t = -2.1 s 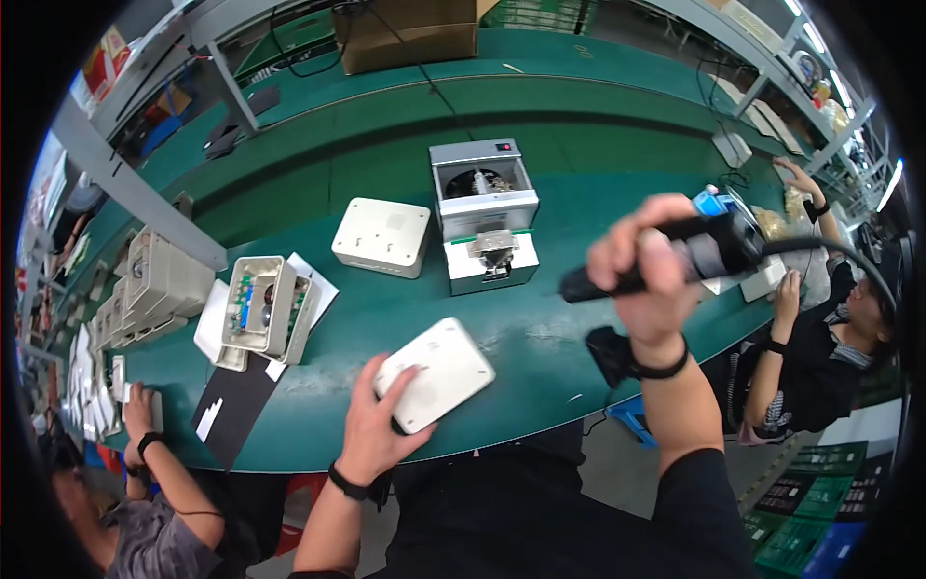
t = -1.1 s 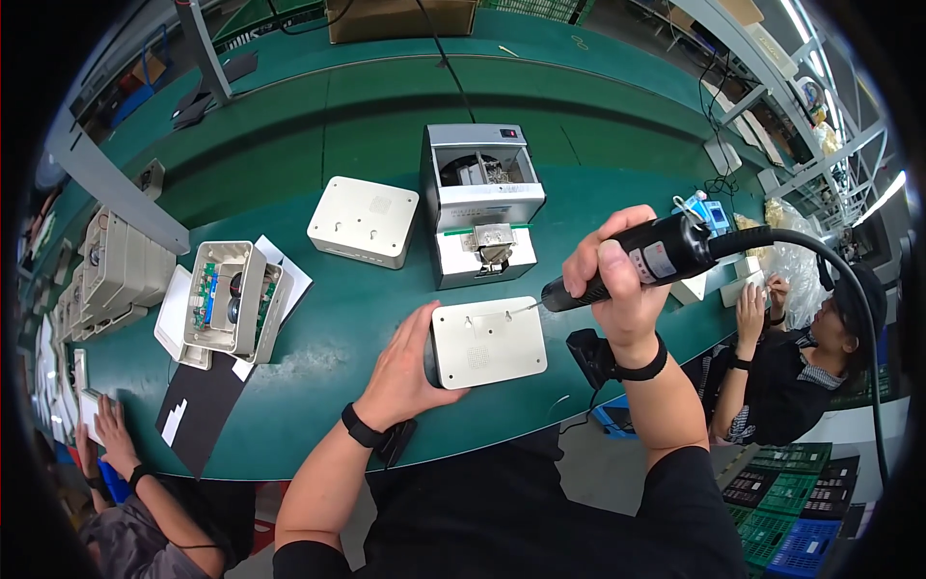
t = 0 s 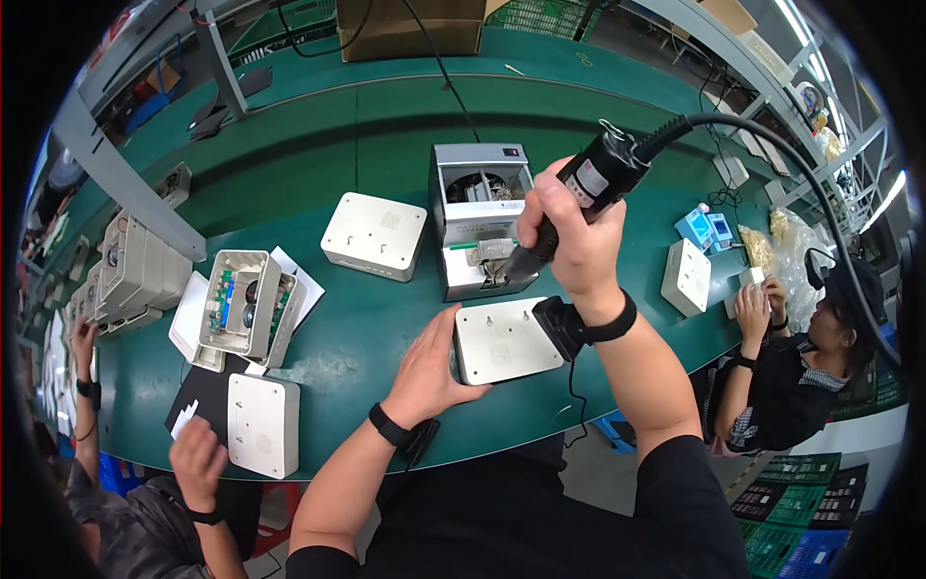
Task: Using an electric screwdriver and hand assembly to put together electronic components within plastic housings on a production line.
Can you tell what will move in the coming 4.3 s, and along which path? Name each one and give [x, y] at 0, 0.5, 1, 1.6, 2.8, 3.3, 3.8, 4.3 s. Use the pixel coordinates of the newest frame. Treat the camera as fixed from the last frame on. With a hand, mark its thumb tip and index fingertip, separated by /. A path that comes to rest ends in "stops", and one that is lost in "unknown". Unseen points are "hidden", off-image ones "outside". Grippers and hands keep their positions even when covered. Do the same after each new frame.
black electric screwdriver: [576, 200] [589, 211] [605, 276] [527, 276] [510, 253] [512, 263] [572, 196] [563, 337]
white plastic housing: [508, 340] [510, 338] [502, 339] [504, 357] [477, 339] [490, 349] [512, 343] [495, 339]
left hand: [483, 385]/[457, 304] [483, 384]/[456, 304] [482, 383]/[458, 305] [472, 387]/[454, 311] [484, 380]/[462, 304] [495, 380]/[477, 311] [486, 387]/[459, 306] [486, 382]/[458, 301]
right hand: [545, 186]/[549, 181] [552, 191]/[558, 185] [565, 266]/[571, 247] [493, 291]/[515, 258] [469, 261]/[483, 233] [484, 261]/[496, 239] [534, 176]/[538, 187] [508, 351]/[523, 306]

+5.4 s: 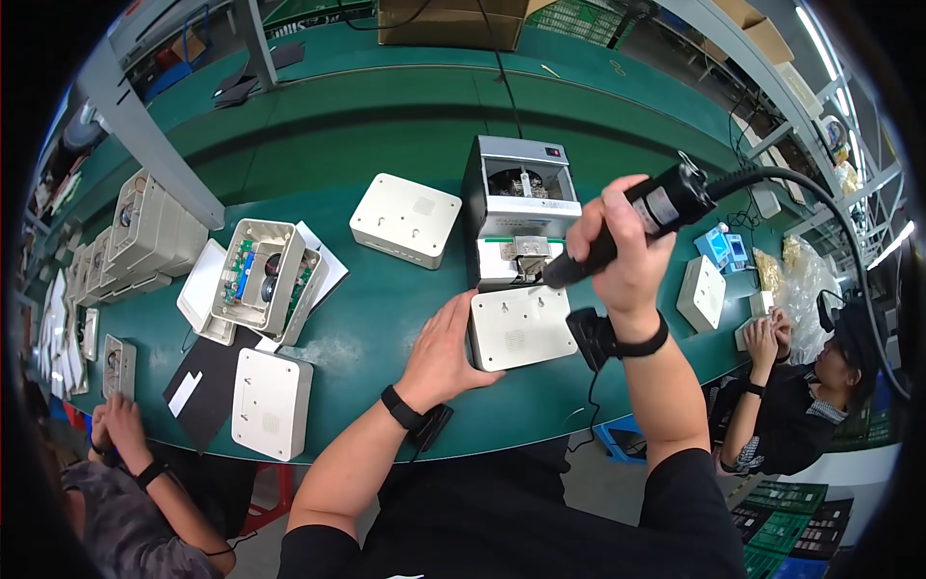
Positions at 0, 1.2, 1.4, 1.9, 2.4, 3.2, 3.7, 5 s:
black electric screwdriver: [631, 224] [705, 307] [751, 314] [748, 381] [717, 367] [670, 249] [643, 227] [627, 257]
white plastic housing: [522, 327] [532, 333] [547, 353] [615, 322] [678, 277] stops
white plastic housing: [271, 404] [271, 404] [271, 404] [271, 404] [271, 404] [482, 361] [501, 337] [504, 336]
left hand: [493, 369]/[473, 288] [499, 369]/[469, 296] [505, 344]/[480, 315] [585, 290]/[548, 318] [531, 357]/[515, 314] [456, 407]/[452, 333] [480, 380]/[453, 290] [482, 378]/[458, 291]
right hand: [613, 203]/[615, 191] [712, 281]/[697, 264] [767, 292]/[750, 274] [757, 367]/[752, 351] [718, 352]/[718, 345] [649, 220]/[649, 209] [607, 199]/[607, 196] [606, 239]/[610, 231]

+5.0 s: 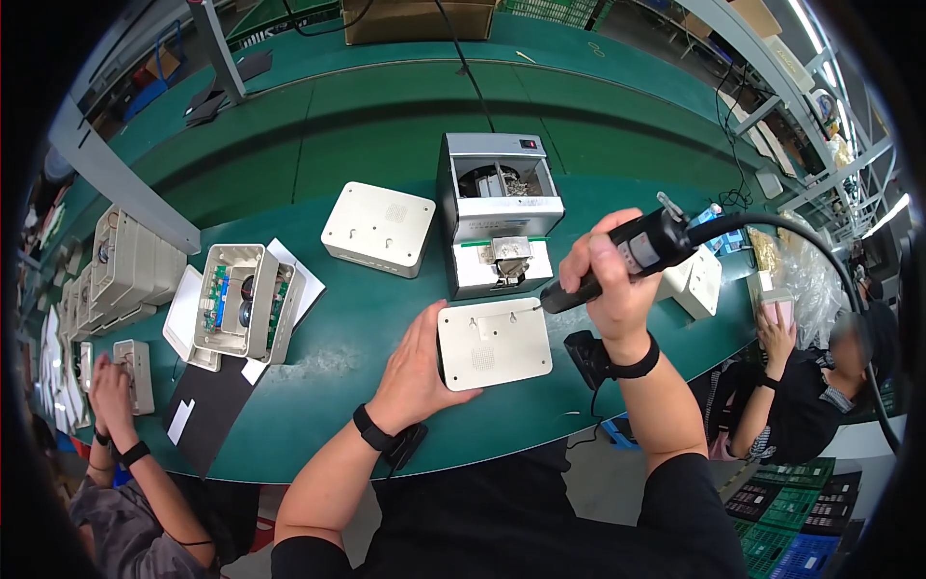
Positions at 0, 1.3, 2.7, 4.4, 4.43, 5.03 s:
black electric screwdriver: [619, 259] [611, 261] [575, 290] [610, 259] [605, 261] [562, 270]
white plastic housing: [495, 343] [495, 339] [499, 341] [535, 338] stops
left hand: [475, 386]/[444, 299] [475, 387]/[444, 296] [481, 387]/[455, 299] [511, 382]/[493, 296] stops
right hand: [595, 241]/[600, 230] [573, 237]/[572, 225] [541, 285]/[552, 261] [573, 243]/[577, 222] [567, 246]/[572, 225] [523, 263]/[536, 245]

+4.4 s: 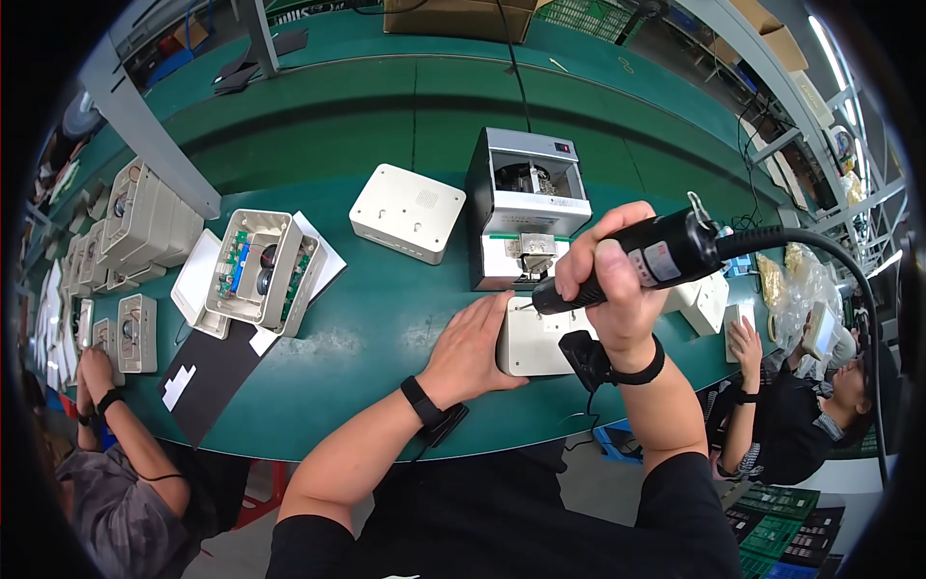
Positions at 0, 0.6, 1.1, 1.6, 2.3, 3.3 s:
black electric screwdriver: [632, 262] [588, 268] [621, 255] [651, 261] [602, 357] [663, 237]
white plastic housing: [548, 336] [544, 337] [551, 336] [550, 335] [546, 336] [512, 338]
left hand: [520, 377]/[510, 291] [519, 377]/[511, 294] [522, 374]/[515, 293] [520, 374]/[514, 293] [523, 374]/[516, 293] [484, 383]/[467, 304]
right hand: [600, 243]/[604, 226] [552, 258]/[565, 243] [598, 239]/[600, 218] [629, 244]/[624, 225] [558, 365]/[574, 325] [639, 211]/[632, 197]

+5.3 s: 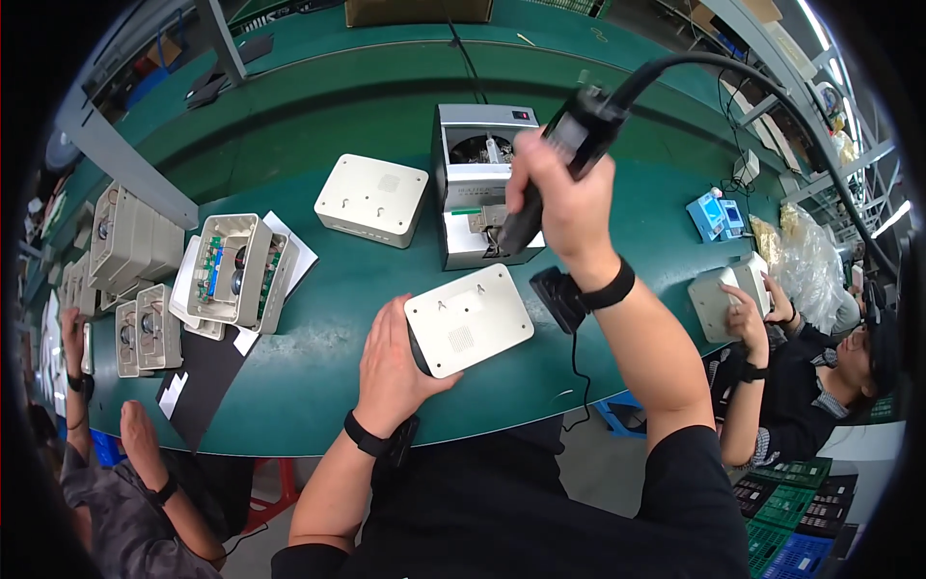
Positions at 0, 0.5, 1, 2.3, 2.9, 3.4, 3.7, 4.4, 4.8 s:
black electric screwdriver: [561, 166] [580, 155] [582, 153] [597, 308] [700, 273] [708, 339] [730, 355] [646, 267] [631, 247]
white plastic housing: hidden [470, 318] hidden [466, 321] [465, 317] [585, 306] [668, 274] stops
white plastic housing: [372, 200] [372, 200] [372, 200] [372, 200] [372, 200] [372, 200] [372, 200] [359, 338] [392, 349]
right hand: [534, 148]/[537, 142] [547, 133]/[546, 132] [548, 130]/[548, 131] [544, 313]/[561, 282] [702, 244]/[683, 226] [702, 317]/[702, 307] [731, 333]/[728, 322] [625, 250]/[636, 235] [610, 231]/[617, 217]

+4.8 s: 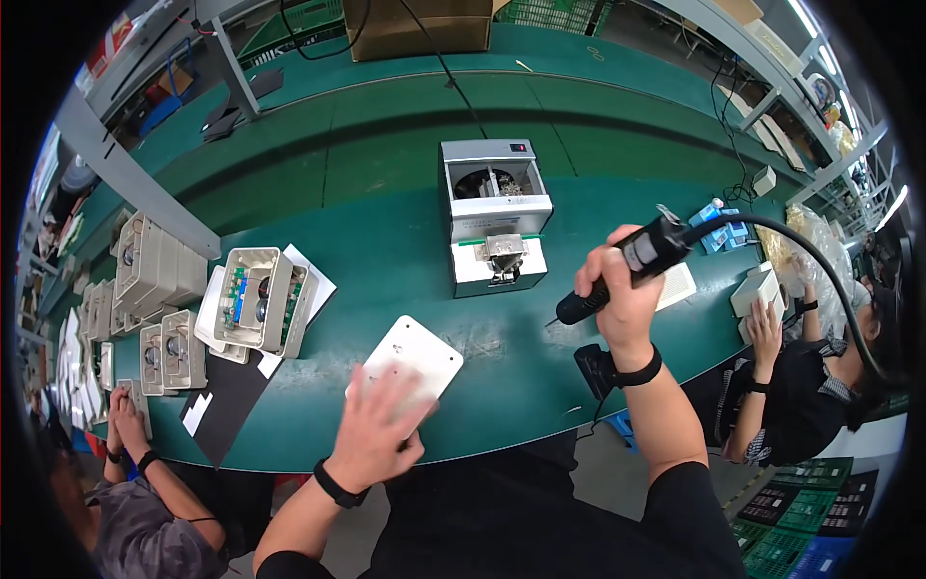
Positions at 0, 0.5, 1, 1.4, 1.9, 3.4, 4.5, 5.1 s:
black electric screwdriver: [627, 266] [579, 186] [607, 232] [584, 248] [615, 228] [559, 235] [571, 275] [586, 268]
white plastic housing: [409, 371] [472, 357] [490, 337] [490, 338] [495, 337] [510, 333] stops
left hand: [417, 435]/[421, 394] [456, 408]/[439, 320] [478, 382]/[439, 300] [479, 382]/[442, 303] [484, 382]/[449, 303] [498, 374]/[468, 294] stops
right hand: [605, 253]/[613, 238] [550, 161]/[553, 161] [568, 218]/[575, 202] [547, 238]/[559, 228] [565, 211]/[571, 197] [524, 222]/[526, 203] [539, 273]/[550, 253] [554, 257]/[562, 232]

